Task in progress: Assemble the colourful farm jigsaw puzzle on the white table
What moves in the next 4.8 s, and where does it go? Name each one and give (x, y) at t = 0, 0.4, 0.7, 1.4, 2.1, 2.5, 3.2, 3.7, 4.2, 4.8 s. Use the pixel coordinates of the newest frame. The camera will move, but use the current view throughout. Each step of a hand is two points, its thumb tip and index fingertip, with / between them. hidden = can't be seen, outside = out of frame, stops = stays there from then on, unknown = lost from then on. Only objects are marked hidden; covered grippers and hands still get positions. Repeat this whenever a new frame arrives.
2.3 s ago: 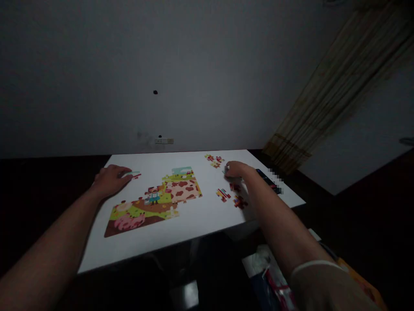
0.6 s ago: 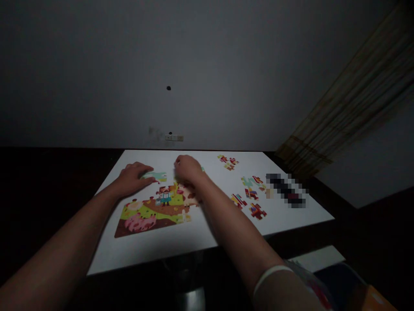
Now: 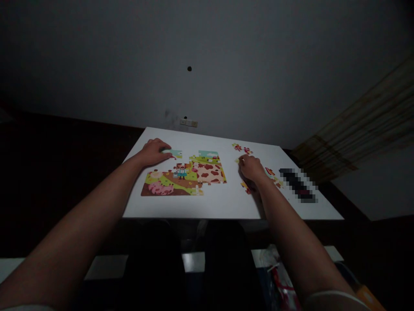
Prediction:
white fence corner puzzle piece: (241, 162) (223, 175) (210, 189) (209, 188) (212, 187) (224, 190) (221, 187) stops
right hand: (242, 163)/(240, 159) (228, 168)/(226, 160) (210, 189)/(205, 180) (210, 196)/(211, 177) (215, 193)/(215, 179) (229, 187)/(230, 181) (225, 187)/(224, 181) (219, 191)/(219, 183) stops

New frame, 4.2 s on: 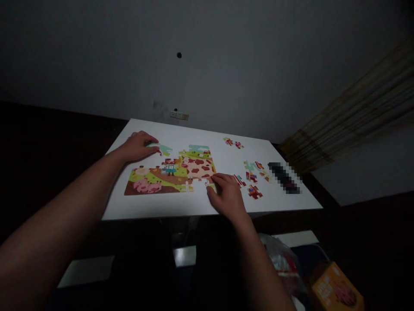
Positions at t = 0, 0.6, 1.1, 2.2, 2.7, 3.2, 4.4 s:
sky and green hill puzzle piece: (249, 166) (249, 166) (249, 166) (248, 165) (247, 164) (239, 156) (184, 149)

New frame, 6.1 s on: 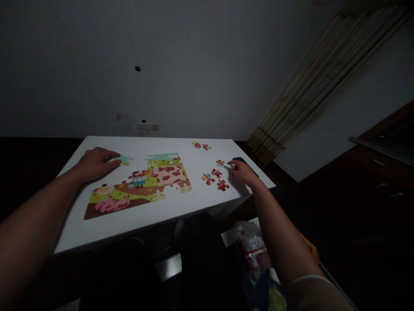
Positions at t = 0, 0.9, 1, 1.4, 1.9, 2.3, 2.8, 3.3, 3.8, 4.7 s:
white fence edge puzzle piece: (231, 167) (169, 189) (171, 190) (170, 191) (167, 192) (171, 191) stops
right hand: (231, 170)/(229, 165) (174, 185)/(175, 178) (174, 185)/(176, 179) (175, 187)/(176, 181) (170, 196)/(168, 187) (163, 211)/(171, 187) (163, 211)/(171, 188) (221, 188)/(227, 182) (223, 191)/(222, 186) (223, 186)/(222, 181)

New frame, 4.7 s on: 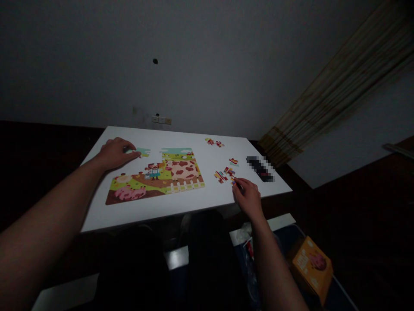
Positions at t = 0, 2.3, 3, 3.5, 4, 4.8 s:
red barn edge puzzle piece: (236, 183) (234, 172) (233, 174) (234, 174) (235, 175) (153, 162)
right hand: (235, 186)/(234, 180) (238, 169)/(239, 167) (237, 170)/(237, 170) unknown

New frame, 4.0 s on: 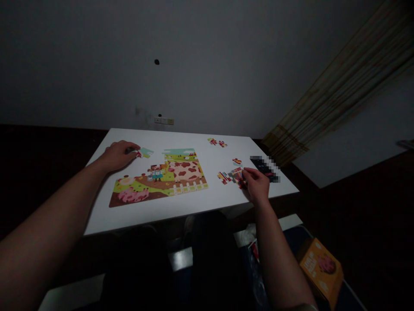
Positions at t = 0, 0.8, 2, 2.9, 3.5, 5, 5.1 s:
red barn edge puzzle piece: (238, 175) (150, 164) (123, 173) stops
right hand: (241, 171)/(242, 169) (157, 161)/(150, 157) (128, 173)/(118, 168) (124, 176)/(122, 174) (198, 128)/(194, 123) (239, 185)/(245, 179) (238, 185)/(244, 178)

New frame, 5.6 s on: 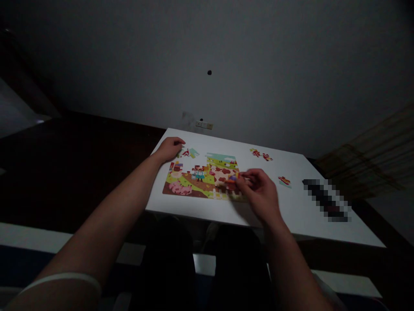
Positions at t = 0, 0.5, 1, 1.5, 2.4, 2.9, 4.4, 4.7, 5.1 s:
red barn puzzle piece with purple patch: (234, 180) (179, 156) (178, 157) (178, 157) (187, 156) (188, 162) (186, 167) stops
right hand: (238, 179)/(244, 176) (180, 155)/(178, 152) (180, 157)/(176, 153) (179, 156)/(175, 153) (188, 153)/(186, 151) (190, 165)/(184, 163) (189, 170)/(186, 167) (188, 170)/(186, 169) (190, 170)/(184, 164)

